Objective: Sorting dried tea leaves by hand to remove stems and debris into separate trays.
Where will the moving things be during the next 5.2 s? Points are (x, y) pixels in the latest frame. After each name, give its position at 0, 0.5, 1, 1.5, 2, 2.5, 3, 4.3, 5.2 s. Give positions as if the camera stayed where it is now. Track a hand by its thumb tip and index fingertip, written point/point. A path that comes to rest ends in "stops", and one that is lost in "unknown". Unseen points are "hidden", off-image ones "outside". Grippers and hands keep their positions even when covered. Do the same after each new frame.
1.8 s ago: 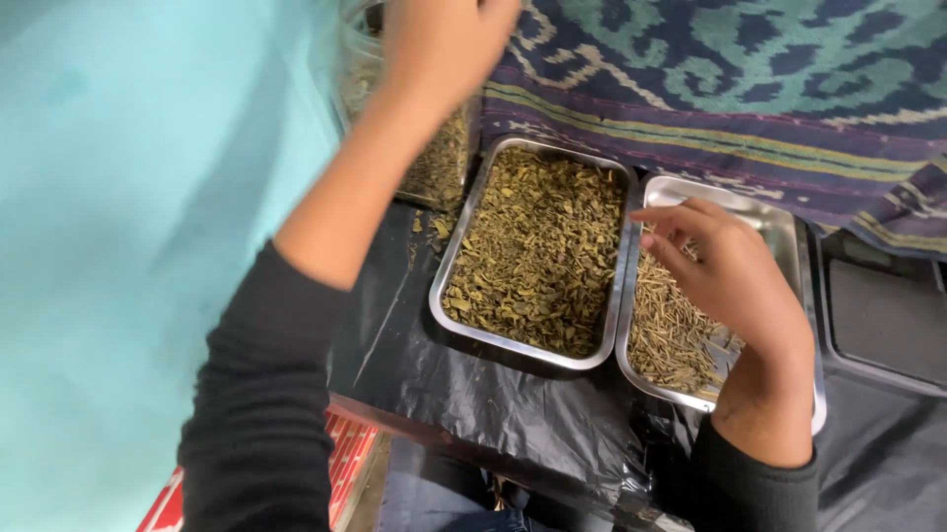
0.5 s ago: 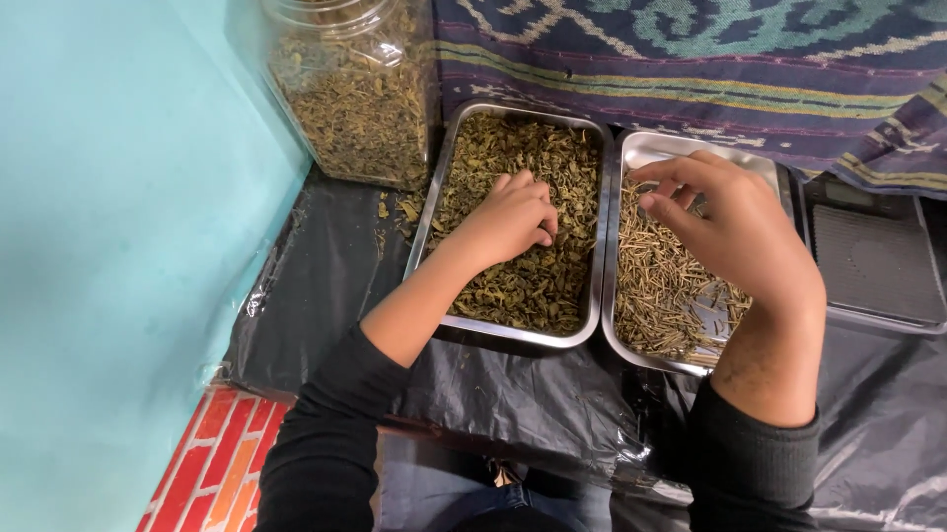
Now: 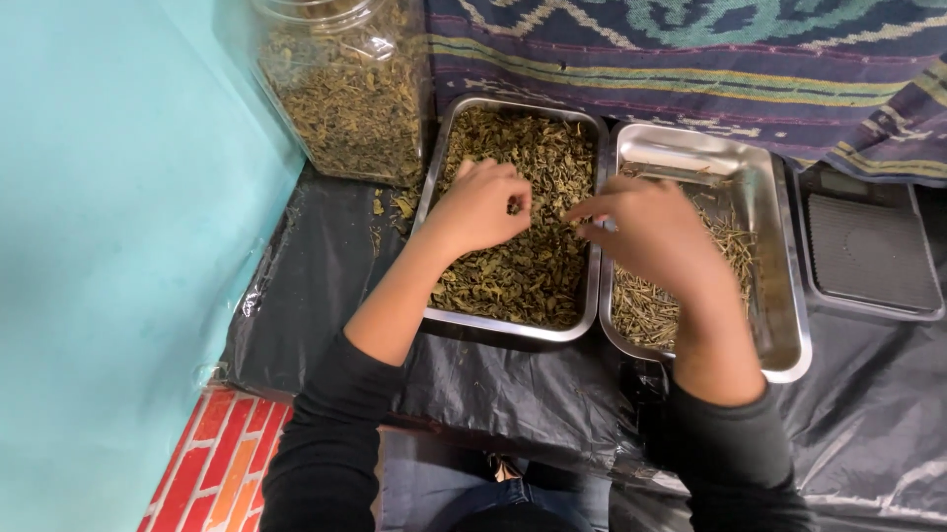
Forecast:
handful of dried tea leaves: (513, 205) (506, 202) (477, 213) (448, 234) (457, 227) (477, 214) (483, 218) (518, 255) hidden
left hand: (533, 210)/(522, 221) (517, 206)/(504, 216) (482, 225)/(493, 224) (453, 253)/(456, 251) (475, 246)/(475, 250) (514, 239)/(516, 232) (514, 236)/(516, 231) (521, 268)/(542, 255) (536, 289)/(579, 285)
right hand: (579, 227)/(573, 216) (555, 242)/(560, 239) (556, 237)/(557, 237) (564, 214)/(562, 174) (561, 212)/(560, 176) (559, 219)/(553, 201) (579, 253)/(587, 255) (608, 211)/(584, 208) (675, 183)/(666, 157)

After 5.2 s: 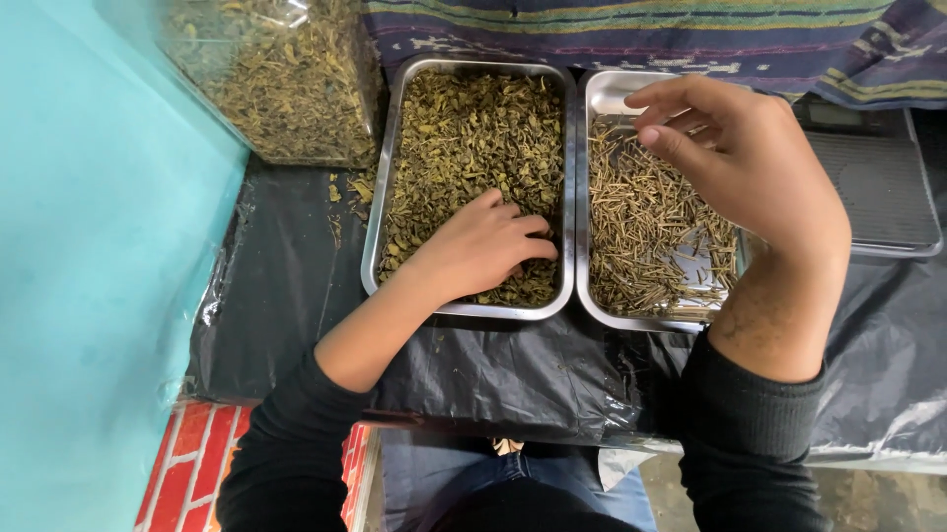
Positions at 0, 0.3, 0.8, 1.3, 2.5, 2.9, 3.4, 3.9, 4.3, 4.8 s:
handful of dried tea leaves: hidden hidden (510, 219) (471, 167) hidden hidden hidden hidden hidden hidden
left hand: (512, 264)/(557, 255) (508, 263)/(547, 253) (525, 237)/(540, 221) (494, 193)/(502, 160) outside outside outside (467, 224)/(469, 220) (480, 203)/(481, 201) (473, 204)/(490, 190)

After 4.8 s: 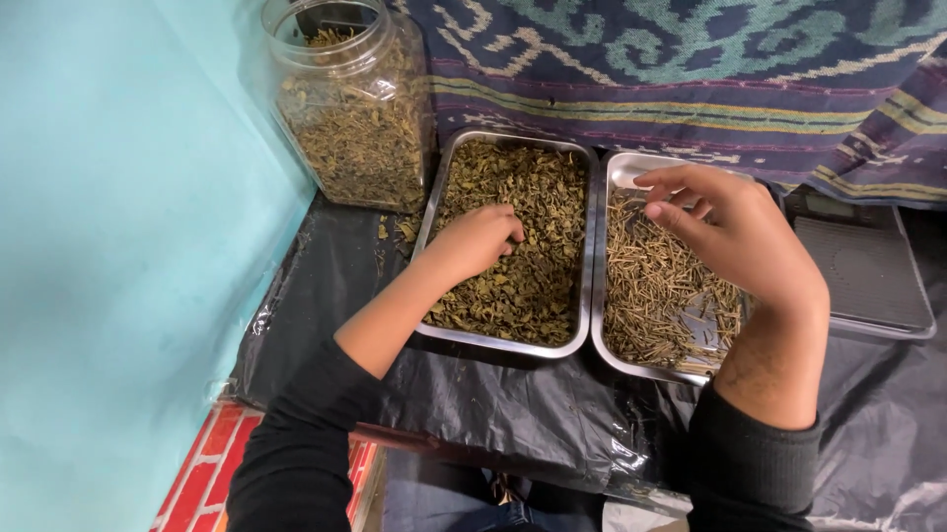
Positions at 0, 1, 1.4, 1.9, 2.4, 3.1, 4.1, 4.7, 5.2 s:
handful of dried tea leaves: hidden hidden hidden hidden (515, 265) (496, 231) hidden hidden hidden
left hand: (503, 253)/(519, 242) (516, 235)/(527, 237) (514, 257)/(526, 247) (494, 291)/(530, 271) (492, 275)/(523, 267) (506, 244)/(515, 226) unknown
right hand: (647, 212)/(636, 189) (652, 214)/(639, 188) (646, 220)/(632, 189) (637, 231)/(625, 193) (634, 235)/(622, 194) (637, 233)/(627, 193) (636, 237)/(620, 190) (639, 229)/(624, 194) (639, 225)/(626, 197)

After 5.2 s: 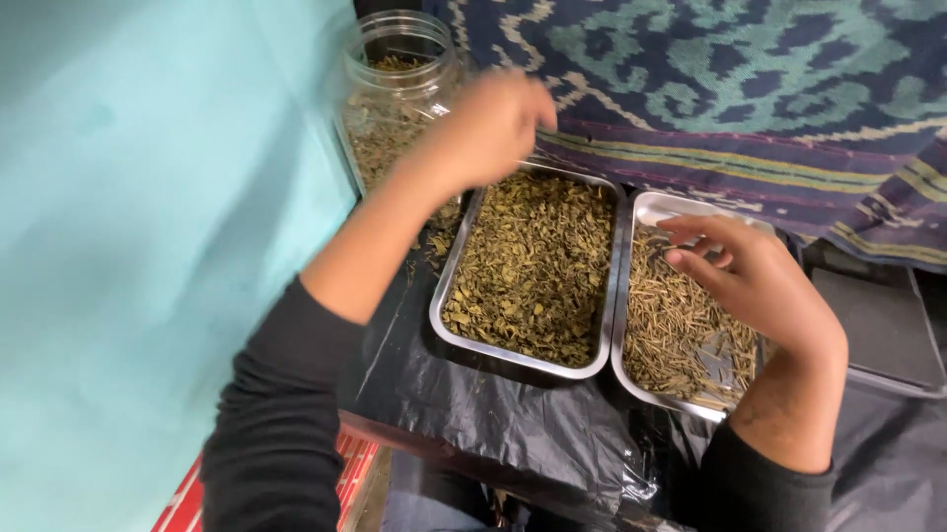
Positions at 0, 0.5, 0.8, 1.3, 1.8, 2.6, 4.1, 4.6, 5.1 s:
left hand: (516, 135)/(546, 140) (519, 221)/(512, 232) (533, 227)/(536, 232) (590, 229)/(592, 223) (598, 233)/(605, 224) (525, 245)/(529, 237) (553, 267)/(571, 282) (560, 304)/(564, 317) (585, 273)/(595, 278)
right hand: (672, 258)/(661, 231) (682, 253)/(671, 230) (674, 257)/(664, 229) (609, 249)/(600, 235) (600, 241)/(602, 236) (722, 266)/(715, 240) (715, 266)/(715, 237) (703, 268)/(703, 240) (644, 281)/(639, 261)

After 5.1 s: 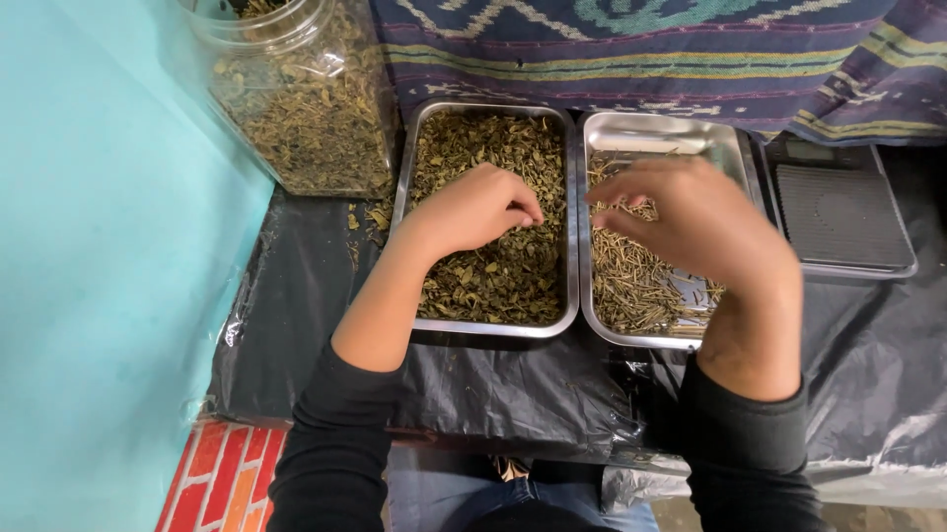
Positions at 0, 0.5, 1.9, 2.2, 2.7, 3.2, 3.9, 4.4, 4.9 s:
thin tea stem: (534, 223) (569, 199) hidden hidden hidden hidden hidden hidden hidden
thin tea stem: hidden hidden (527, 197) (531, 186) (565, 215) hidden hidden hidden hidden
left hand: (533, 223)/(545, 225) (558, 203)/(587, 161) (531, 189)/(541, 193) (531, 189)/(543, 190) (566, 224)/(567, 222) (511, 269)/(549, 223) (443, 219)/(475, 234) (485, 288)/(529, 250) (470, 210)/(508, 201)
right hand: (595, 222)/(587, 201) (580, 204)/(581, 207) (671, 197)/(667, 163) (668, 199)/(667, 164) (591, 213)/(584, 184) (674, 191)/(692, 181) (688, 181)/(697, 172) (677, 188)/(691, 171) (680, 187)/(691, 168)

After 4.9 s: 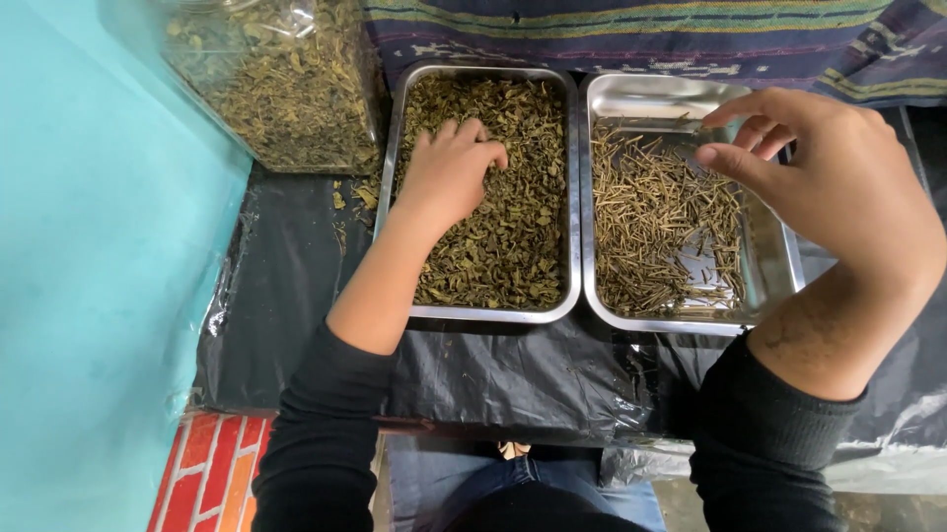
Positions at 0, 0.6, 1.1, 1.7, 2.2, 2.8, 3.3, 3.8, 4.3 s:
tea stem with leaf: hidden hidden hidden (530, 199) (537, 192) (571, 165) hidden hidden hidden
left hand: (465, 185)/(506, 173) (487, 246)/(491, 255) (491, 239)/(493, 249) (526, 206)/(531, 202) (540, 175)/(542, 173) (490, 283)/(510, 260) (522, 214)/(535, 198) (535, 224)/(533, 223) (566, 212)/(575, 155)
right hand: (697, 157)/(710, 135) (697, 159)/(709, 131) (692, 160)/(703, 128) (623, 199)/(622, 180) (540, 199)/(543, 215) (575, 171)/(570, 160) (656, 134)/(649, 127) (650, 134)/(644, 126) (577, 208)/(561, 185)

